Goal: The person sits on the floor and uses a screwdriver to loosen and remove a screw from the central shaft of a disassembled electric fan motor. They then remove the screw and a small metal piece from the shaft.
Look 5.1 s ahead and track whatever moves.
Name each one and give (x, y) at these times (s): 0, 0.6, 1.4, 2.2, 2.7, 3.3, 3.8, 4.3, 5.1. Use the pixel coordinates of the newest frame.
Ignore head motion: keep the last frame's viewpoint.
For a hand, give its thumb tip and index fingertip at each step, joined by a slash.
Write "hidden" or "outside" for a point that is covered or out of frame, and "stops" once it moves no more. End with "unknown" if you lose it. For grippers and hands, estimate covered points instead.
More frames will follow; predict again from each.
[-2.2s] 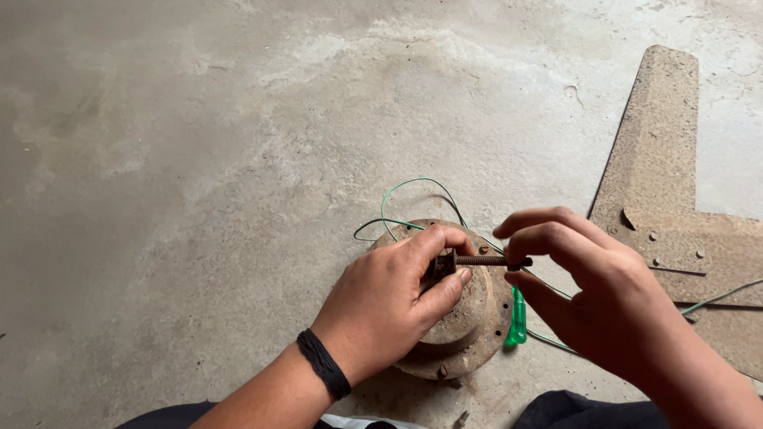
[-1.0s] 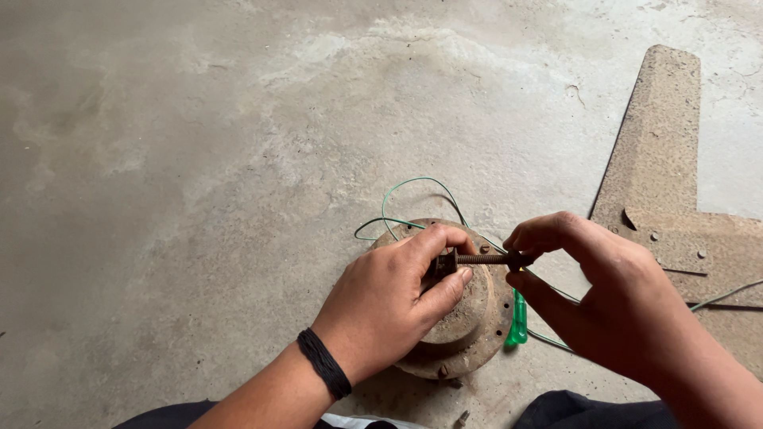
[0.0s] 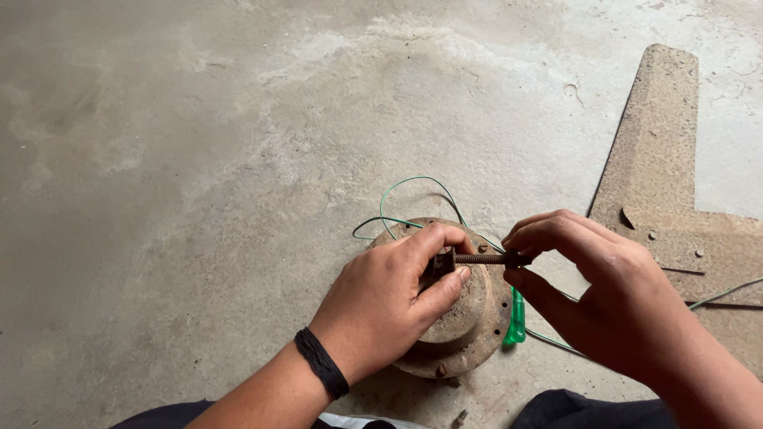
right hand: (517, 283)/(517, 252) (514, 280)/(517, 249) (511, 284)/(514, 247) (504, 286)/(509, 247) (503, 286)/(508, 242) (502, 288)/(509, 238) (506, 285)/(507, 250) (511, 285)/(512, 246) (499, 284)/(504, 242)

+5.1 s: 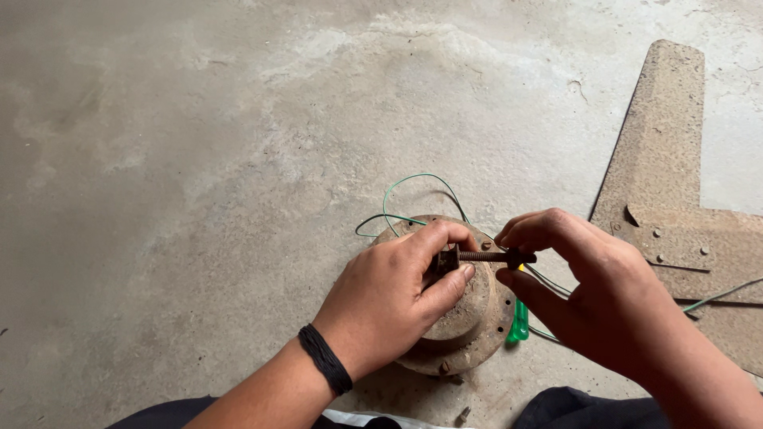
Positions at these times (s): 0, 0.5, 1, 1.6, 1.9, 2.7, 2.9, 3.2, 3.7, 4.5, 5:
right hand: (502, 281)/(507, 239) (497, 283)/(506, 230) (505, 278)/(512, 248) (502, 273)/(513, 258) (496, 274)/(510, 255) (505, 279)/(517, 268) (491, 281)/(494, 243) (499, 282)/(504, 259) (486, 276)/(499, 252) (493, 288)/(506, 264) (494, 283)/(510, 268)

